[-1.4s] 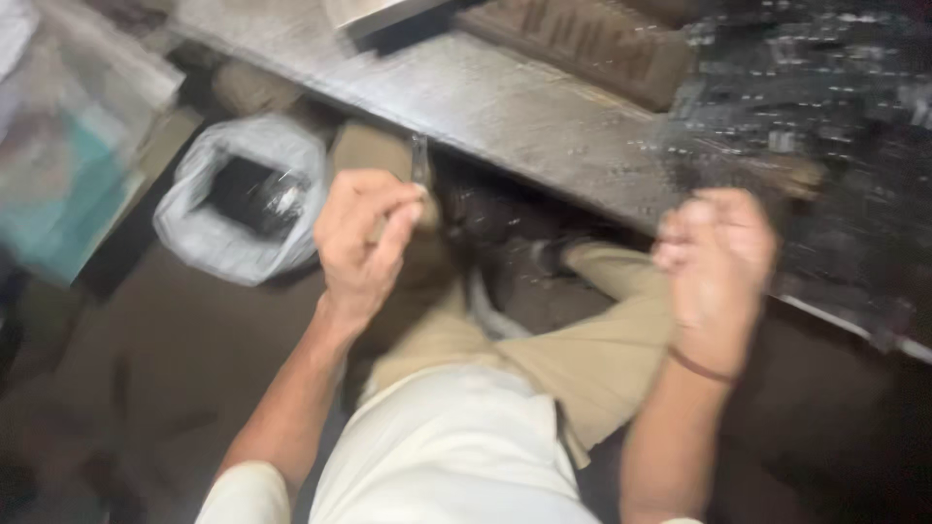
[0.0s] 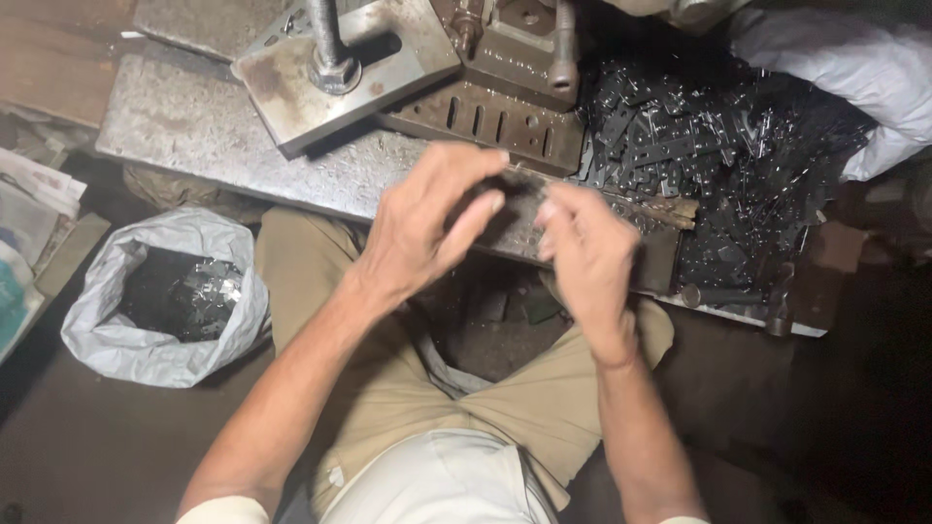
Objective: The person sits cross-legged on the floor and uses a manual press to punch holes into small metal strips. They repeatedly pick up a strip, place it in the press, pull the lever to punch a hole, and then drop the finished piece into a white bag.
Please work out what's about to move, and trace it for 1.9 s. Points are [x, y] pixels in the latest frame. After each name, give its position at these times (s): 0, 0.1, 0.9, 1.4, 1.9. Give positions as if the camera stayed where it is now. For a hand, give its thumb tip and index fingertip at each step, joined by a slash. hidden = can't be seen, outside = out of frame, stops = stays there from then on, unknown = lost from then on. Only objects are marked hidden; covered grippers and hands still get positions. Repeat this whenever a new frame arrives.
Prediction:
small metal strip: [527, 178] [576, 152] [624, 73] [582, 101] [539, 130]
left hand: [490, 202]/[492, 163] [489, 163]/[490, 124] [480, 106]/[476, 70] [483, 110]/[490, 70] [488, 145]/[524, 93]
right hand: [551, 209]/[548, 191] [576, 170]/[572, 148] [609, 89]/[616, 53] [567, 56]/[566, 43] [550, 139]/[550, 121]

